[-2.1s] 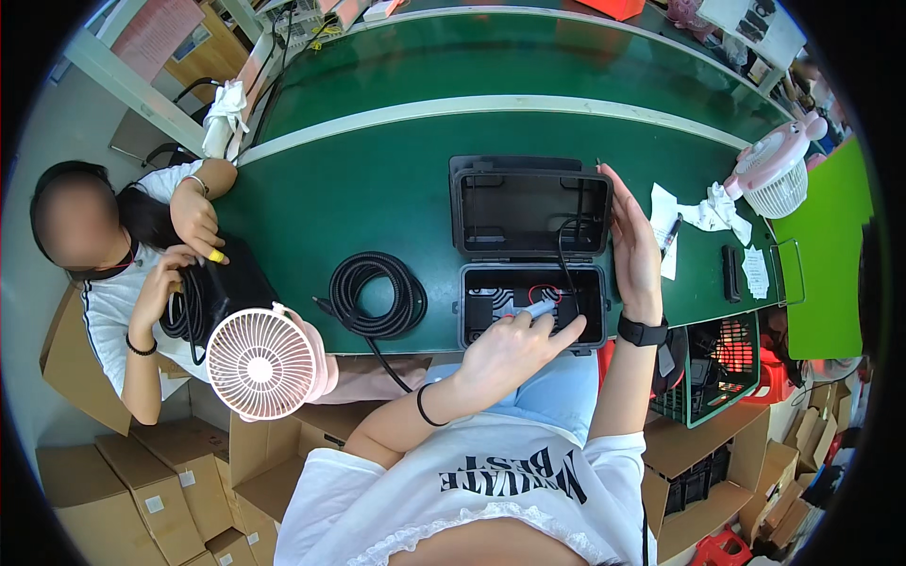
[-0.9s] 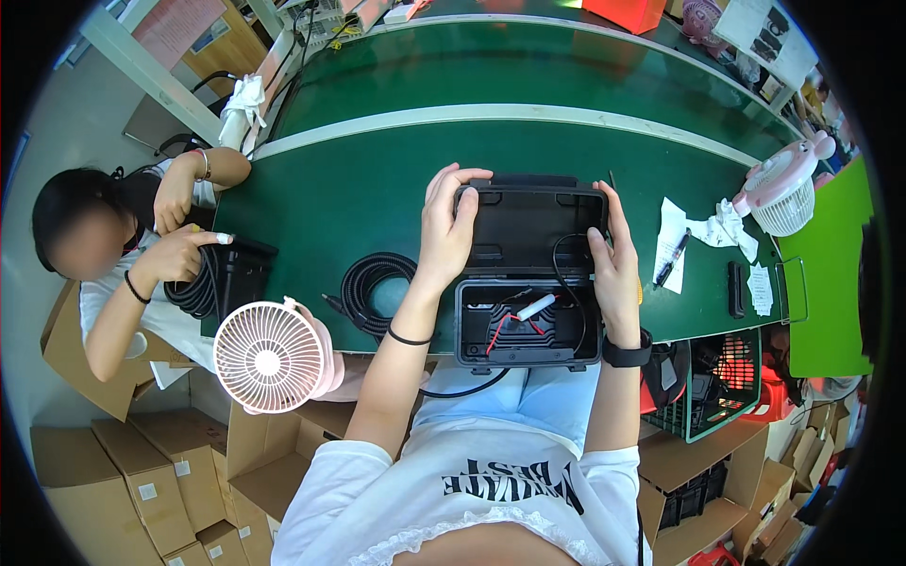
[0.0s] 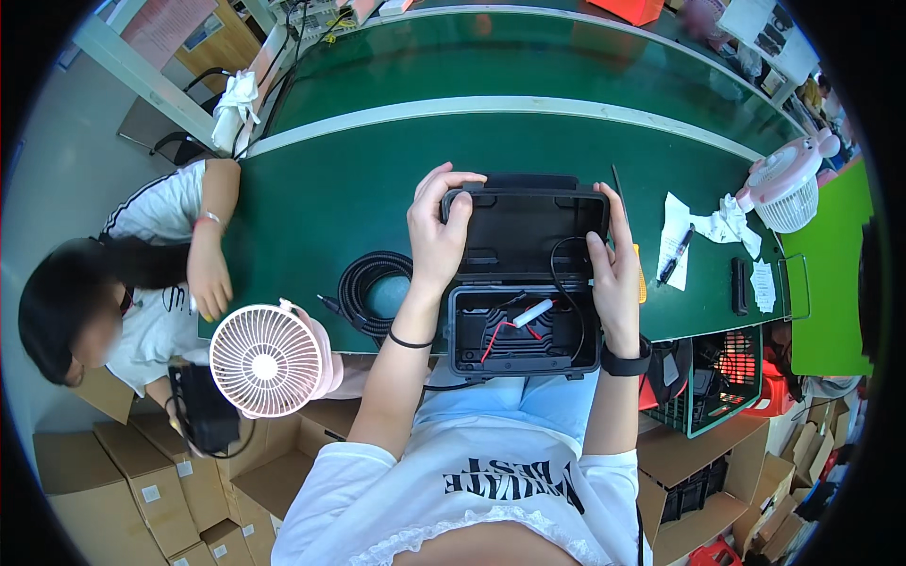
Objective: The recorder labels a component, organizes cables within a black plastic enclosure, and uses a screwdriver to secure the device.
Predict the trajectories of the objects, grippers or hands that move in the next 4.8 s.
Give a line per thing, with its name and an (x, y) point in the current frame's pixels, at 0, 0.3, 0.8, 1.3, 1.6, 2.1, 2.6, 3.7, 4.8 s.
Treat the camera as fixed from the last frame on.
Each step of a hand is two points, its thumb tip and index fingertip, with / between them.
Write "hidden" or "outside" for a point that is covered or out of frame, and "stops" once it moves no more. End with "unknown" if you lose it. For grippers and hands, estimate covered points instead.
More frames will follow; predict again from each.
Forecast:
black plastic enclosure with hinged lid: (525, 279) (524, 280) (521, 282) (522, 279) (521, 283) (544, 311) (640, 359) (608, 344) (634, 325)
coiled black cable: (378, 294) (378, 294) (378, 294) (378, 294) (378, 294) (378, 294) (378, 294) (378, 294) (472, 258)
left hand: (464, 195)/(477, 182) (459, 194)/(475, 181) (487, 198)/(478, 184) (428, 191)/(450, 177) (485, 378)/(477, 354) (455, 397)/(468, 391) (457, 389)/(419, 351) (481, 319)/(485, 295) (538, 295)/(538, 271)
right hand: (592, 236)/(606, 183) (591, 235)/(606, 183) (590, 237)/(607, 185) (592, 234)/(608, 183) (585, 239)/(599, 188) (589, 278)/(607, 216) (647, 374)/(648, 327) (629, 392)/(659, 331) (648, 392)/(662, 321)

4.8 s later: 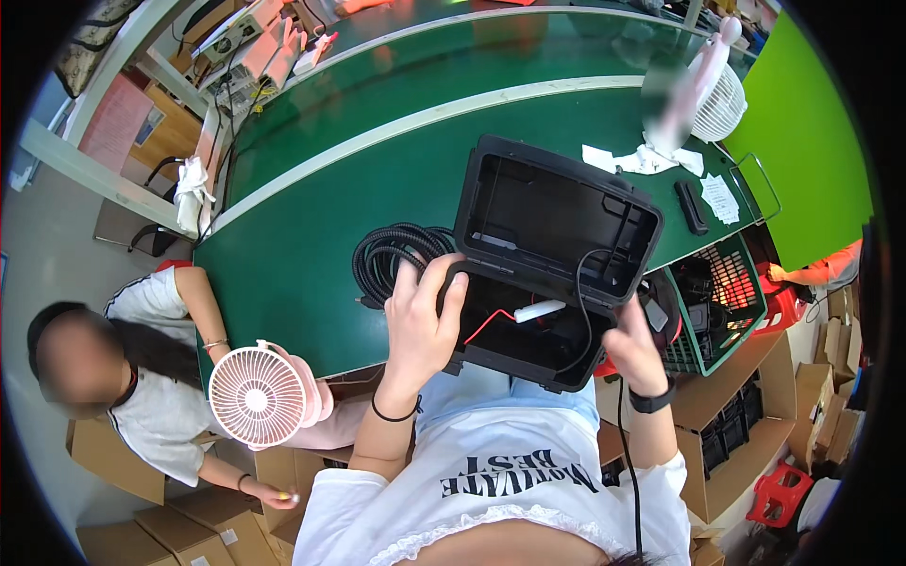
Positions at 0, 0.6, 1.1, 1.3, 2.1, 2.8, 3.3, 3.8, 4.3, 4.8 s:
black plastic enclosure with hinged lid: (545, 272) (563, 220) (718, 257) (757, 344) (714, 309) stops
coiled black cable: (402, 263) (514, 262) (750, 293) (780, 364) (730, 319) hidden hidden hidden hidden hidden
left hand: (460, 276)/(455, 256) (533, 330)/(568, 321) (514, 349)/(529, 351) (488, 328)/(494, 303) (457, 345)/(489, 299) (465, 344)/(492, 297) (490, 339)/(502, 290) (461, 309)/(455, 278) (438, 268)/(436, 246) (459, 237)/(460, 222)
right hand: (606, 336)/(607, 267) (589, 296)/(589, 253) (743, 361)/(733, 333) (759, 412)/(756, 389) (730, 335)/(718, 331) (683, 345)/(679, 344) (580, 418)/(570, 416) (472, 344)/(479, 337) (553, 171)/(545, 161) (556, 220)/(560, 202)

